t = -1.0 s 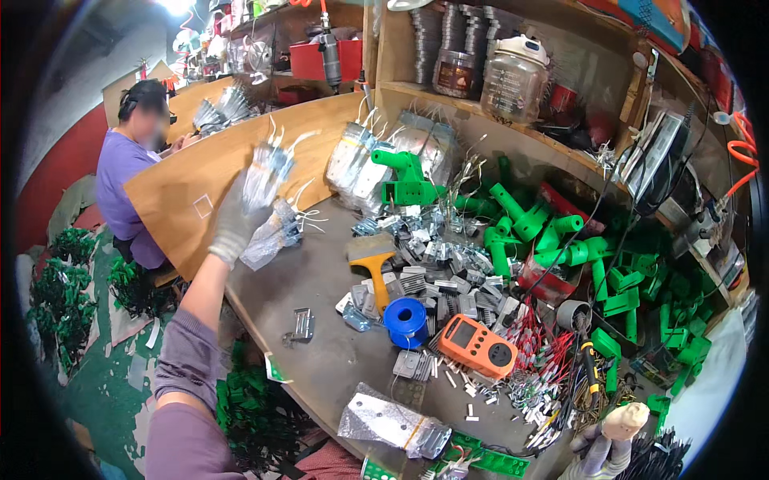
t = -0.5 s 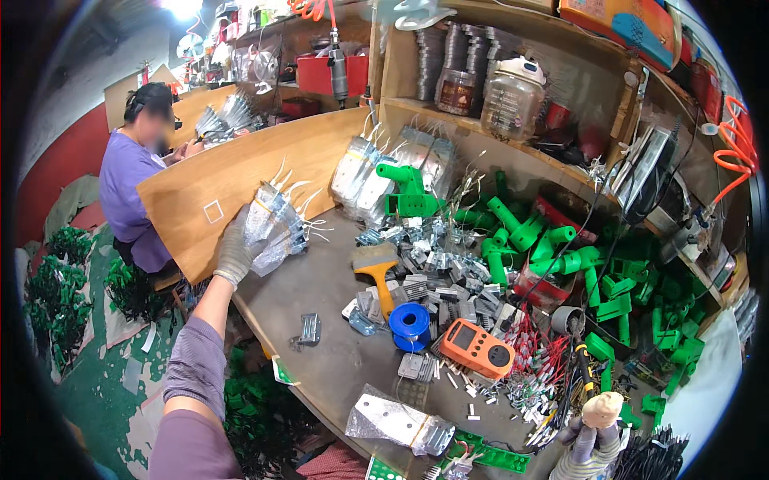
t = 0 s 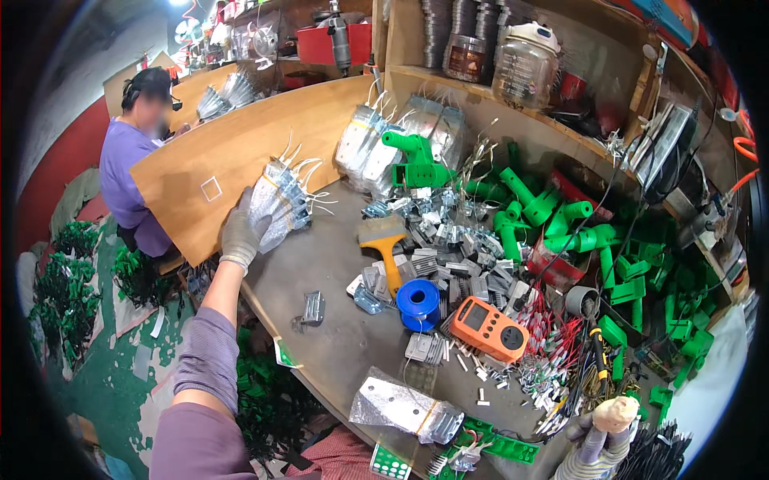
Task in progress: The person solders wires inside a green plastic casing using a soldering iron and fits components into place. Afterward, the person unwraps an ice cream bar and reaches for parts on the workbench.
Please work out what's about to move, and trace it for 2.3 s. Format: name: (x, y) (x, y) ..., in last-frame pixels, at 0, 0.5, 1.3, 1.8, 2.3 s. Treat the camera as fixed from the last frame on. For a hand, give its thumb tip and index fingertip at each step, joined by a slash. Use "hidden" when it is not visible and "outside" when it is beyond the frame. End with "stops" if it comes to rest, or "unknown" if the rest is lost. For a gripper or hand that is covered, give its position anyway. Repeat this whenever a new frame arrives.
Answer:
ice cream bar on a stick: (615, 414) (588, 436) (530, 421) (490, 467) outside
left hand: (268, 224)/(247, 186) (266, 241)/(238, 198) (294, 230)/(304, 219) (289, 228)/(298, 211) (300, 231)/(307, 212)
right hand: (598, 425)/(601, 415) (582, 438)/(582, 428) (554, 432)/(566, 422) (554, 459)/(559, 454) outside

